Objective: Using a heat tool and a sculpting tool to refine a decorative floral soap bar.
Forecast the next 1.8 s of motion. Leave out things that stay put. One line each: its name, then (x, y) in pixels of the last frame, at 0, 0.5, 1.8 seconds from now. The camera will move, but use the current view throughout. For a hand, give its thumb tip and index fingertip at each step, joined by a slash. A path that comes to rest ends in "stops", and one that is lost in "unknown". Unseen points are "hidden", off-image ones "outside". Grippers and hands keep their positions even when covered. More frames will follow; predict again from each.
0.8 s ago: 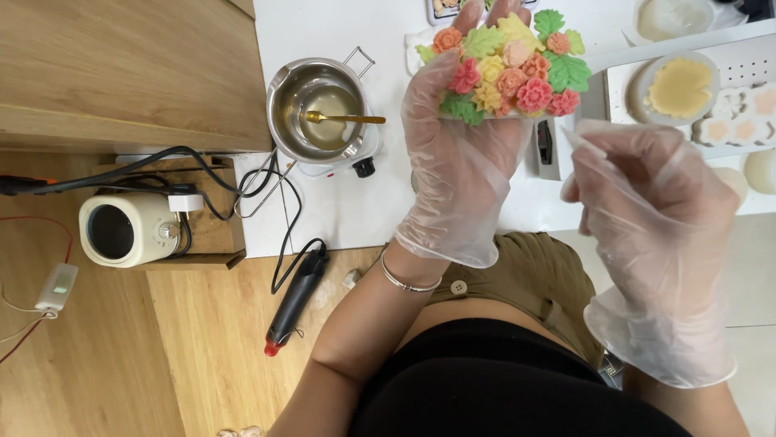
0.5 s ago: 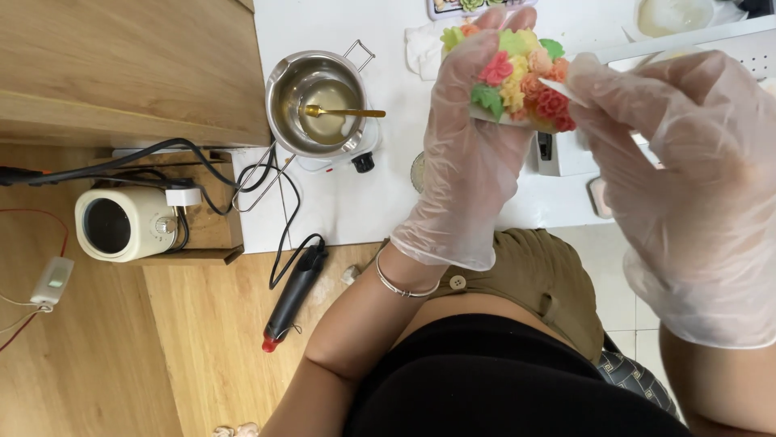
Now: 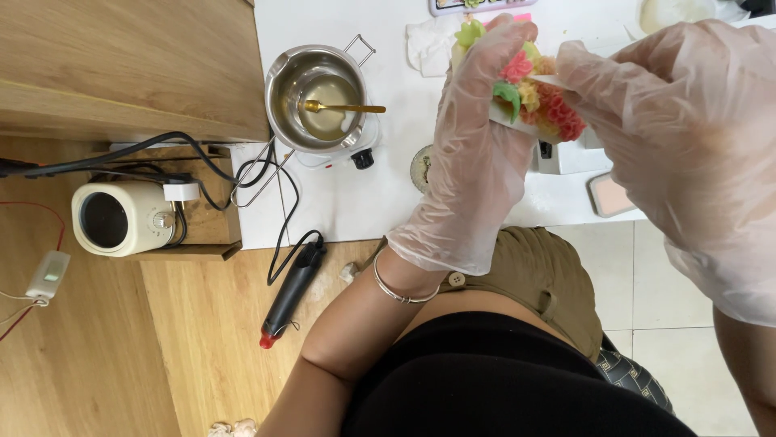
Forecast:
floral soap bar: (524, 85) (525, 86) (533, 99)
right hand: (565, 56)/(575, 103) (554, 84)/(591, 81) (570, 78)/(575, 106)

